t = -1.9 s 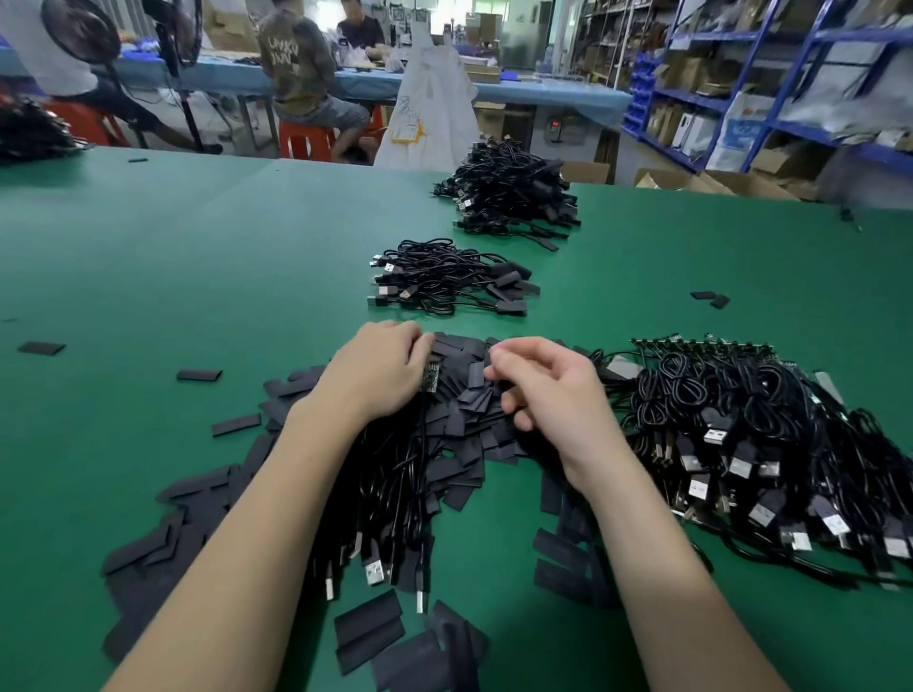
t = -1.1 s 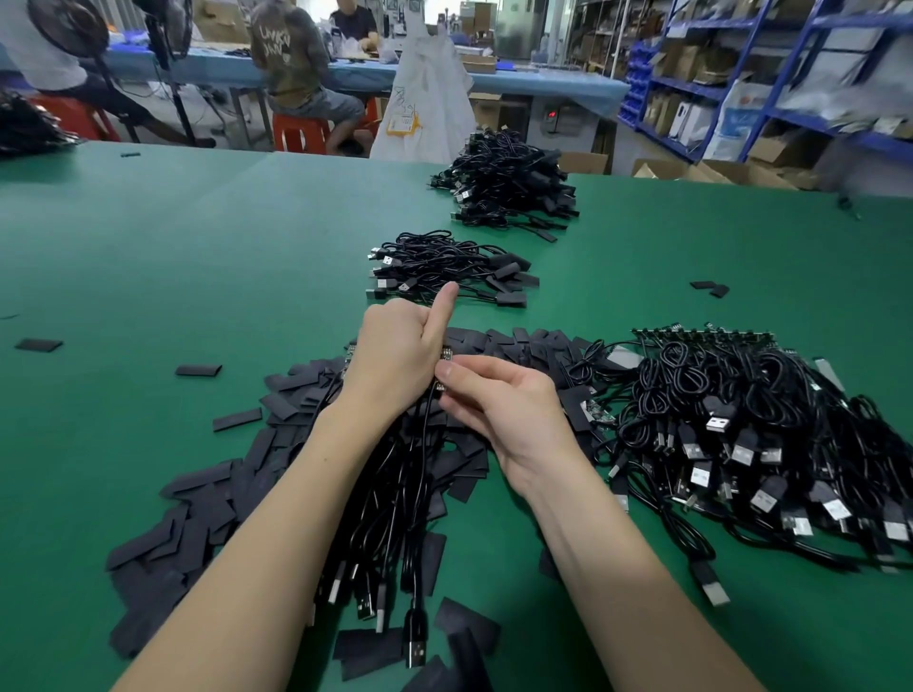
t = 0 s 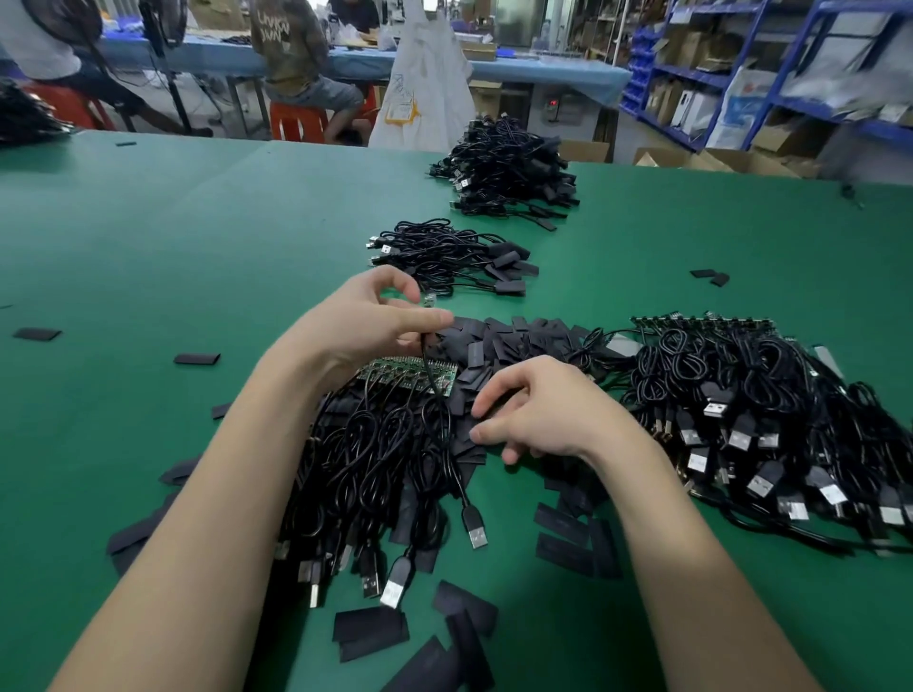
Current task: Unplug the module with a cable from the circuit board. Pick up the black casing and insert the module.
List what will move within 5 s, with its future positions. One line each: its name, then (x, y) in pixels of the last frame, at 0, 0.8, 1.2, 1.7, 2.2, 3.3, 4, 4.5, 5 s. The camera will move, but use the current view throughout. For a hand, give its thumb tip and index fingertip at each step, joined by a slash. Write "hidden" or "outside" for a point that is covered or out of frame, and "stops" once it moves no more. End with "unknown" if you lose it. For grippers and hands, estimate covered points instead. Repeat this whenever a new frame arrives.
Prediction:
black USB cable with module: (442, 424) (453, 429) (458, 432) (461, 434) (478, 437) (473, 439) (461, 437) stops
flat black casing: hidden (500, 393) (484, 377) (498, 365) (572, 293) (560, 315) (564, 313) (564, 317) (560, 311)
left hand: (451, 319)/(423, 303) (464, 315)/(432, 316) (475, 321)/(445, 319) (486, 330)/(460, 321) (540, 353)/(528, 334) (527, 379)/(510, 350) (527, 347)/(528, 340) stops
right hand: (468, 437)/(475, 422) (498, 413)/(500, 395) (472, 396)/(484, 376) (484, 386)/(496, 363) (562, 296)/(575, 283) (560, 319)/(564, 302) (564, 308)/(567, 303) (564, 309)/(569, 304) (562, 315)/(555, 303)

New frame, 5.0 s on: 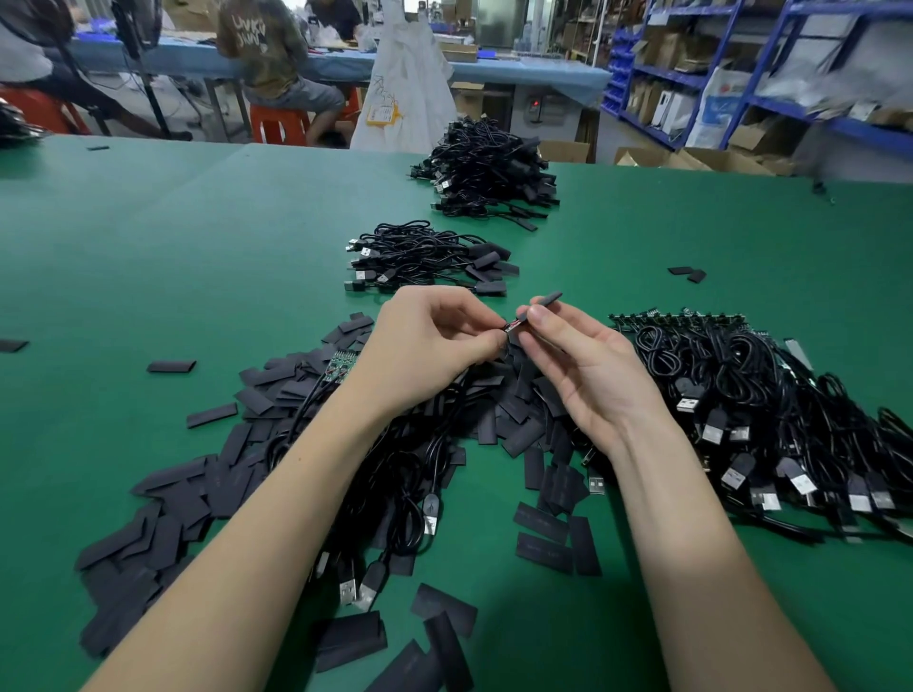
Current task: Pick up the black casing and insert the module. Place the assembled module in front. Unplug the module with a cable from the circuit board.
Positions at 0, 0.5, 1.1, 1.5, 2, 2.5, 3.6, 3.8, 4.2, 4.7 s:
black USB cable with module: (438, 435) (436, 436) (439, 429) (439, 428) (441, 423) (450, 354) (426, 265) (426, 265) hidden hidden
flat black casing: (536, 310) (532, 312) (529, 312) (527, 312) (520, 305) (513, 239) (489, 289) stops
circuit board strip with cables: (377, 477) (377, 477) (377, 477) (377, 477) (377, 477) (377, 477) (377, 477) (342, 466) (342, 466) (352, 475)
left hand: (500, 341)/(501, 333) (498, 340)/(500, 333) (501, 338)/(496, 327) (500, 342)/(496, 330) (502, 334)/(493, 326) (493, 273)/(483, 266) (437, 282)/(429, 298) (427, 325)/(400, 358) (444, 304)/(395, 347) (441, 286)/(395, 350)
right hand: (535, 314)/(530, 302) (528, 322)/(520, 312) (528, 319)/(519, 308) (524, 322)/(516, 308) (519, 304)/(529, 277) (570, 280)/(567, 276) (514, 318)/(503, 321) (459, 345)/(452, 341) (420, 365)/(431, 359) (418, 364)/(425, 362)

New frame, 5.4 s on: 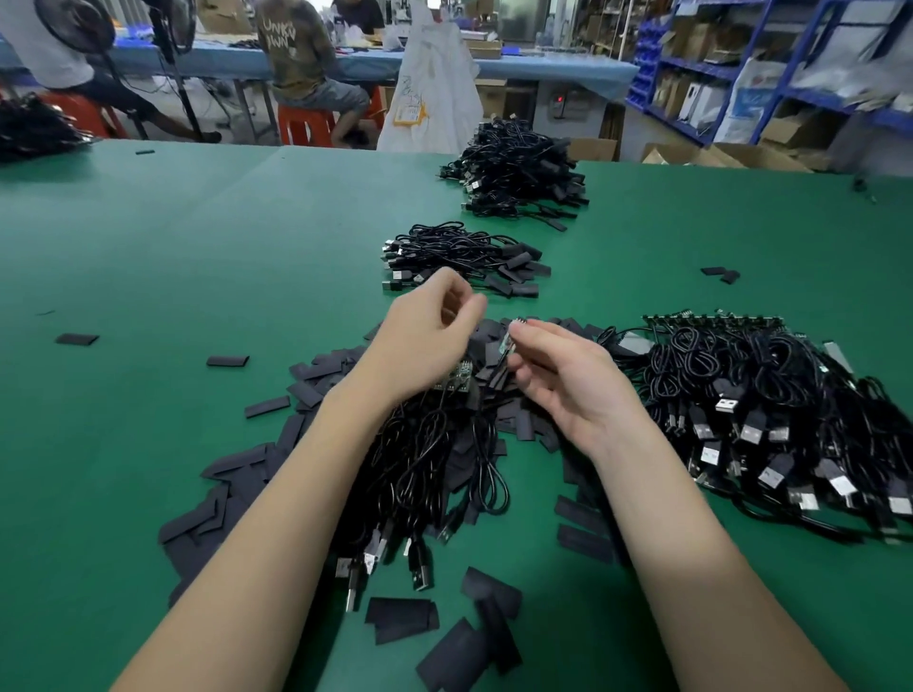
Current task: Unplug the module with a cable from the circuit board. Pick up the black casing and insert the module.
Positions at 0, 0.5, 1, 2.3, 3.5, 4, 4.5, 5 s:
black USB cable with module: (485, 459) (478, 433) (469, 440) (477, 443) (484, 448) (488, 444) (493, 440) (494, 435)
flat black casing: hidden hidden (500, 355) (533, 330) (563, 308) (553, 314) (548, 320) (546, 319)
left hand: (481, 294)/(471, 313) (477, 327)/(477, 318) (478, 336)/(483, 325) (494, 337)/(495, 330) (517, 348)/(524, 343) (516, 345)/(525, 339) (527, 352)/(522, 337) (521, 350)/(516, 341)
right hand: (504, 330)/(506, 329) (518, 371)/(515, 367) (510, 357)/(505, 350) (525, 341)/(532, 318) (565, 310)/(557, 300) (557, 316)/(555, 303) (549, 318)/(548, 310) (549, 318)/(544, 312)

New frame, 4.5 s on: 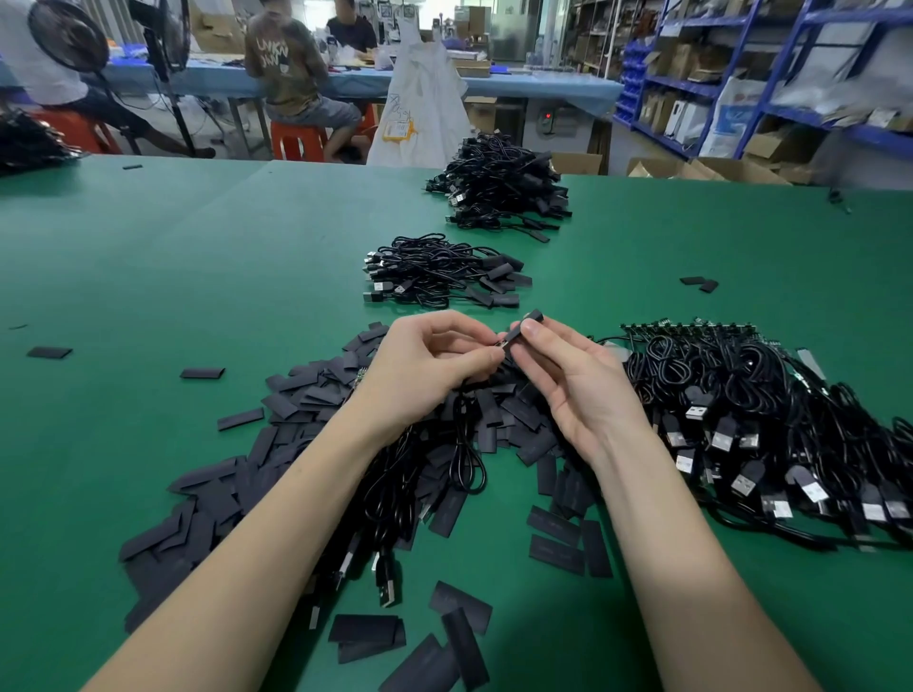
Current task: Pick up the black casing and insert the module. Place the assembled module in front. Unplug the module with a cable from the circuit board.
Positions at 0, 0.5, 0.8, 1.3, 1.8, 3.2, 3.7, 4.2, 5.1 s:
black USB cable with module: (465, 449) (467, 444) (469, 443) (469, 443) (476, 442) (445, 281) (436, 286) hidden hidden
black USB cable with module: hidden hidden hidden hidden hidden hidden (406, 479) (403, 492) (438, 466)
flat black casing: (522, 328) (521, 328) (523, 328) (518, 330) (517, 327) (484, 298) (475, 301) stops
circuit board strip with cables: (381, 488) (381, 488) (381, 488) (381, 488) (381, 488) (381, 488) (375, 478) (365, 487) (361, 470)
left hand: (500, 360)/(495, 346) (495, 359)/(490, 349) (494, 354)/(493, 346) (495, 350)/(493, 345) (499, 348)/(490, 352) (468, 265)/(465, 241) (446, 335)/(433, 353) (454, 313)/(406, 361) (439, 300)/(432, 328)
right hand: (523, 327)/(523, 319) (523, 327)/(520, 321) (522, 328)/(523, 319) (511, 334)/(515, 325) (508, 329)/(518, 305) (527, 333)/(516, 329) (504, 347)/(494, 347) (431, 381)/(439, 376) (475, 357)/(480, 351)

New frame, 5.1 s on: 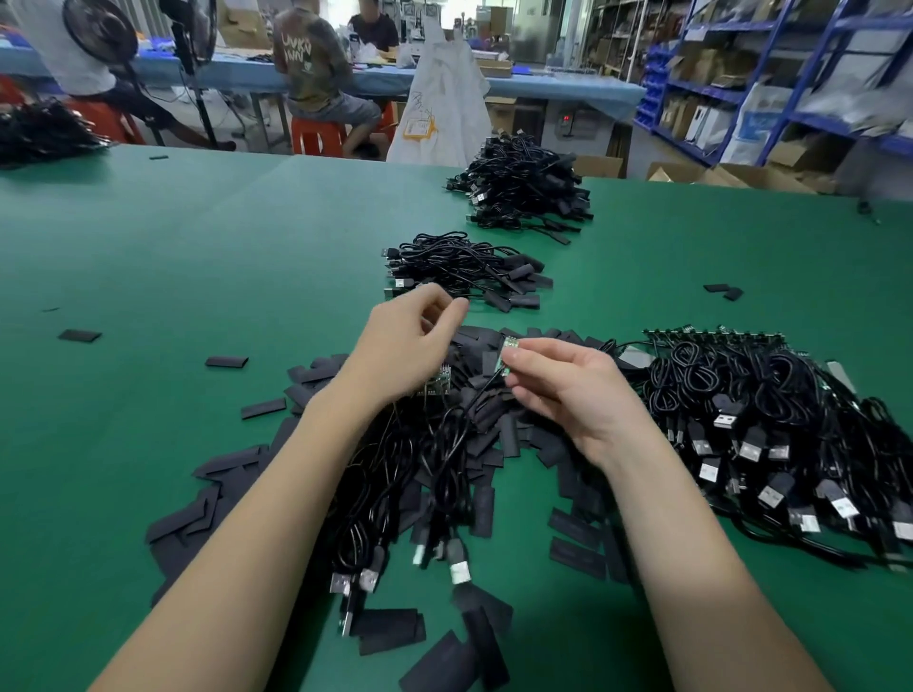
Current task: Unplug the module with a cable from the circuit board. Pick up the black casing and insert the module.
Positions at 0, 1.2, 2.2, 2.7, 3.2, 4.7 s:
black USB cable with module: (456, 464) (528, 417) (519, 437) (468, 398) (460, 401) (472, 410)
flat black casing: hidden hidden hidden hidden (514, 411) (576, 322)
left hand: (464, 298)/(456, 326) (445, 277)/(434, 363) (510, 346)/(501, 346) (489, 335)/(482, 347) (481, 330)/(495, 354) (523, 353)/(525, 346)
right hand: (498, 356)/(504, 351) (534, 355)/(533, 349) (542, 344)/(540, 341) (483, 428)/(471, 409) (499, 414)/(515, 409) (570, 332)/(567, 313)

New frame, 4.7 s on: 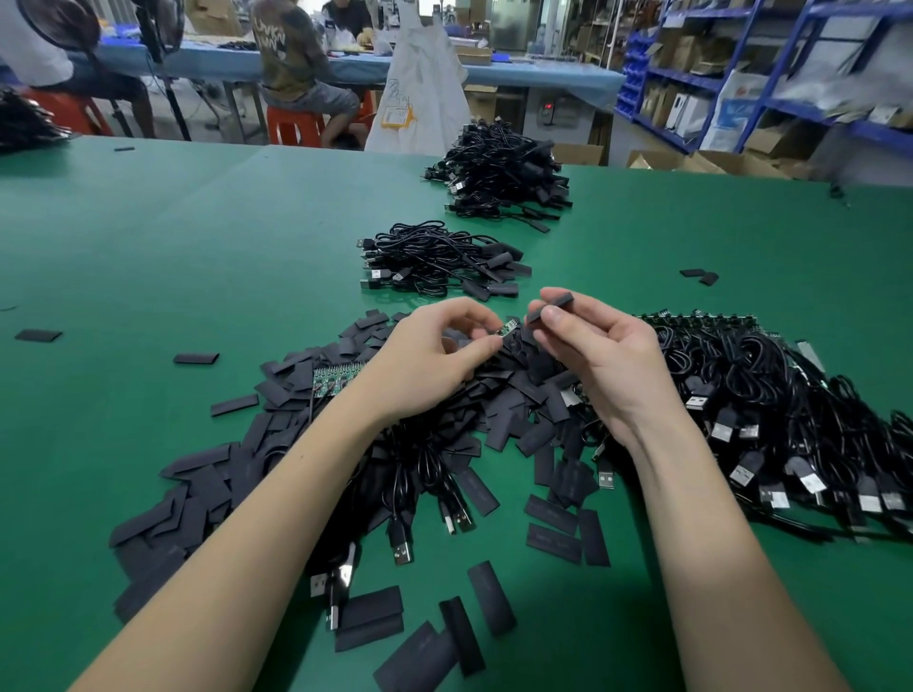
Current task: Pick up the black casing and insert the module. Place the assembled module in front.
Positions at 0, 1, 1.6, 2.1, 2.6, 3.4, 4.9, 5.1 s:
black USB cable with module: (449, 399) (447, 403) (444, 425) (450, 430) (451, 428) (465, 426) (430, 270) (430, 270)
flat black casing: (551, 307) (543, 317) (530, 323) (522, 315) (521, 309) (549, 312) (476, 286) (476, 286)
left hand: (498, 340)/(500, 333) (506, 352)/(496, 321) (500, 345)/(503, 338) (499, 340)/(495, 332) (502, 335)/(493, 326) (502, 339)/(502, 345) (408, 310)/(393, 330) (402, 322)/(378, 350)
right hand: (545, 317)/(542, 299) (537, 324)/(531, 313) (528, 326)/(520, 316) (517, 315)/(521, 289) (517, 306)/(526, 276) (567, 283)/(572, 262) (525, 320)/(510, 320) (488, 333)/(476, 333)

